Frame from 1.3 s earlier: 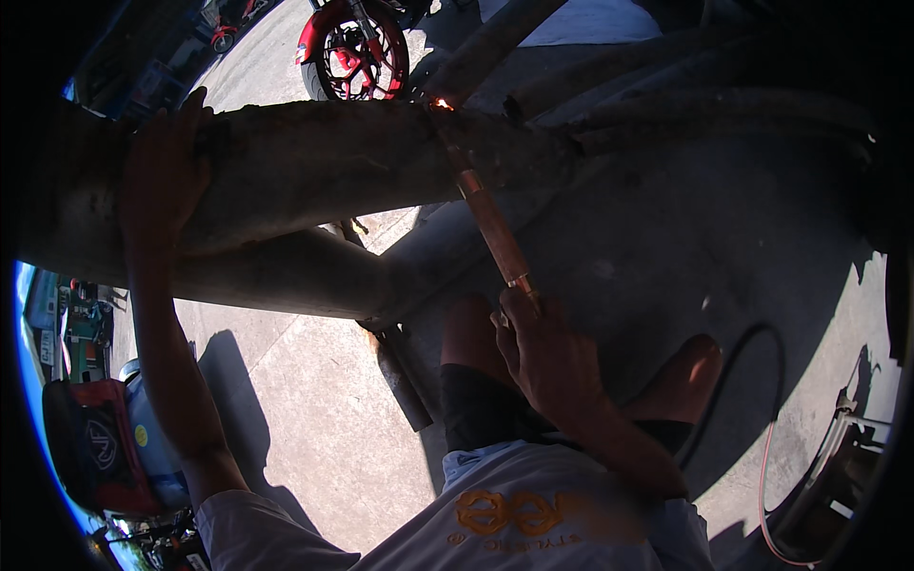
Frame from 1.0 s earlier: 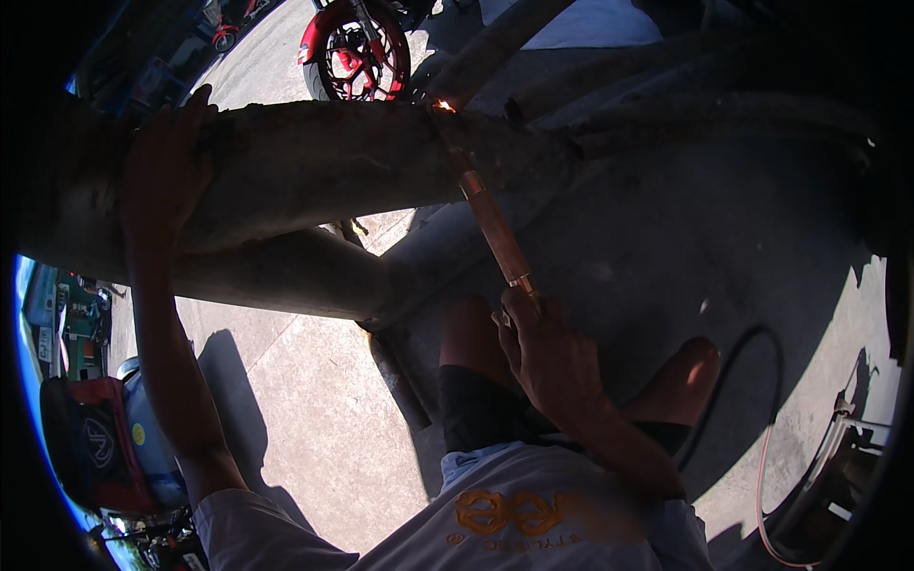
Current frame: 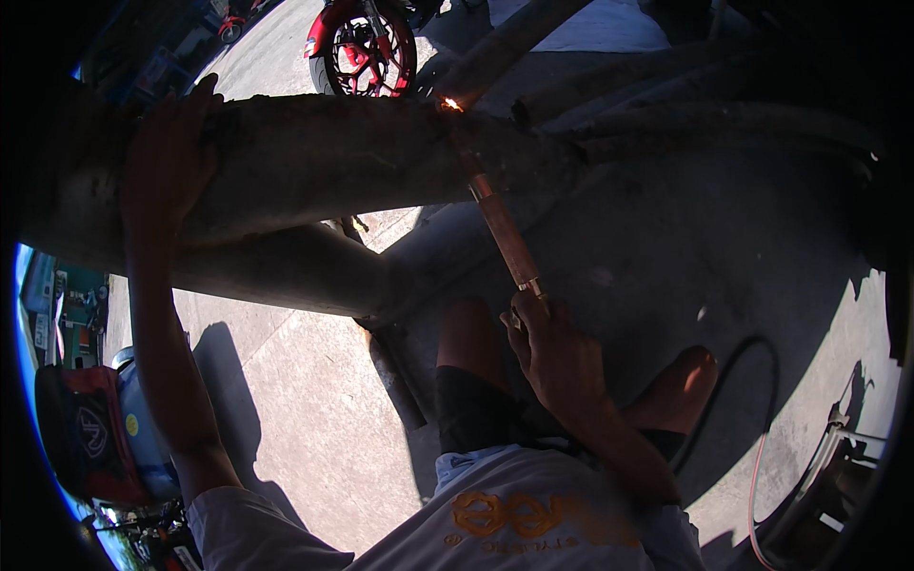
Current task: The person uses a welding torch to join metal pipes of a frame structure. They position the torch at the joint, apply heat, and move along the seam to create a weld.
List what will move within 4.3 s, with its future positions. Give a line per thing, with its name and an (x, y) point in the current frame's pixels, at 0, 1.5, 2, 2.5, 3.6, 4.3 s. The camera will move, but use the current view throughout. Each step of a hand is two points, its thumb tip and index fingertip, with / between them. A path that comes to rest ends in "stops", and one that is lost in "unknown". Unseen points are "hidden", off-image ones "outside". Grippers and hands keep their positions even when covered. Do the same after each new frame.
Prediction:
copper-colored gas welding torch: (493, 211) (496, 212) (497, 211) (497, 211) (521, 218) (519, 212)
left hand: (195, 140)/(211, 81) (199, 142)/(213, 79) (198, 140)/(211, 80) (198, 142)/(211, 82) (210, 135)/(222, 82) (213, 118)/(221, 76)
right hand: (508, 321)/(519, 301) (510, 322)/(520, 305) (510, 323)/(521, 301) (512, 320)/(524, 300) (526, 322)/(539, 307) (521, 320)/(536, 304)

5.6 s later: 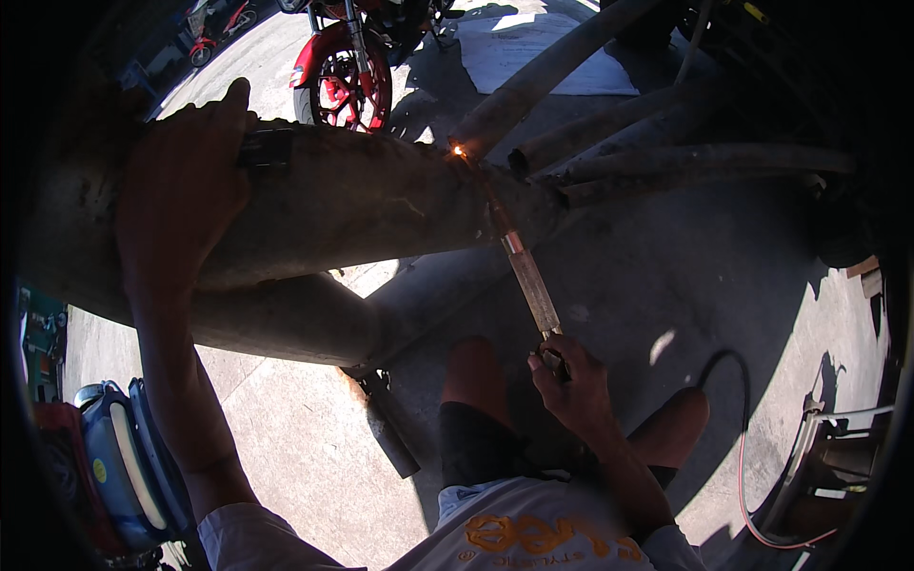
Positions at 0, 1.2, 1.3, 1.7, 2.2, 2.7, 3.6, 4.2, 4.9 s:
left hand: (217, 161)/(239, 89) (224, 155)/(243, 84) (225, 154)/(244, 83) (224, 161)/(241, 91) (210, 166)/(227, 95) (181, 185)/(208, 106) (186, 177)/(214, 100) stops

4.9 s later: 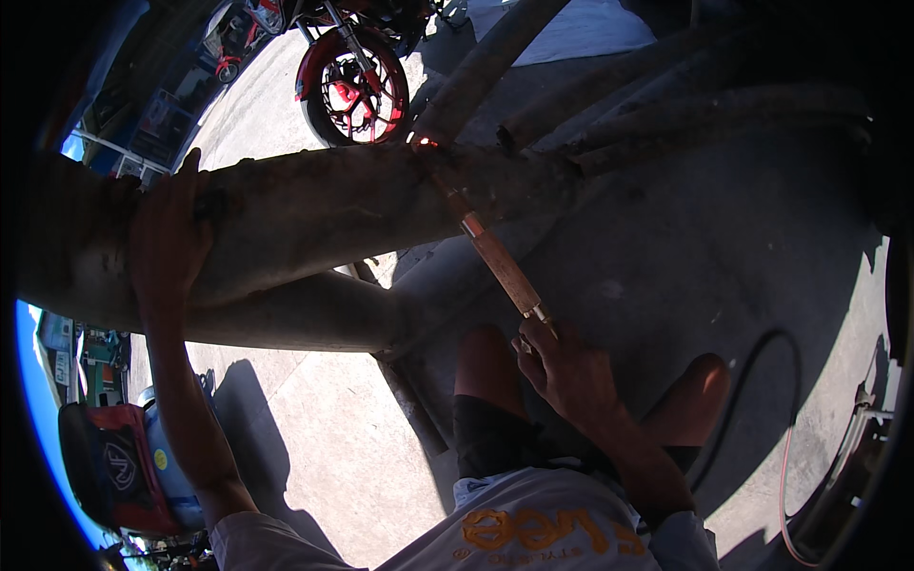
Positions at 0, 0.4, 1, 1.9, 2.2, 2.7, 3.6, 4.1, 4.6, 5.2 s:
copper-colored gas welding torch: (487, 246) (489, 243) (493, 241) (501, 240) (504, 237) (506, 238) (508, 232) stops
right hand: (517, 351)/(525, 322) (519, 348)/(527, 325) (525, 346)/(534, 326) (538, 339)/(546, 319) (547, 335)/(555, 315) (550, 331)/(558, 312) (554, 324)/(562, 305) (557, 320)/(565, 304) stops

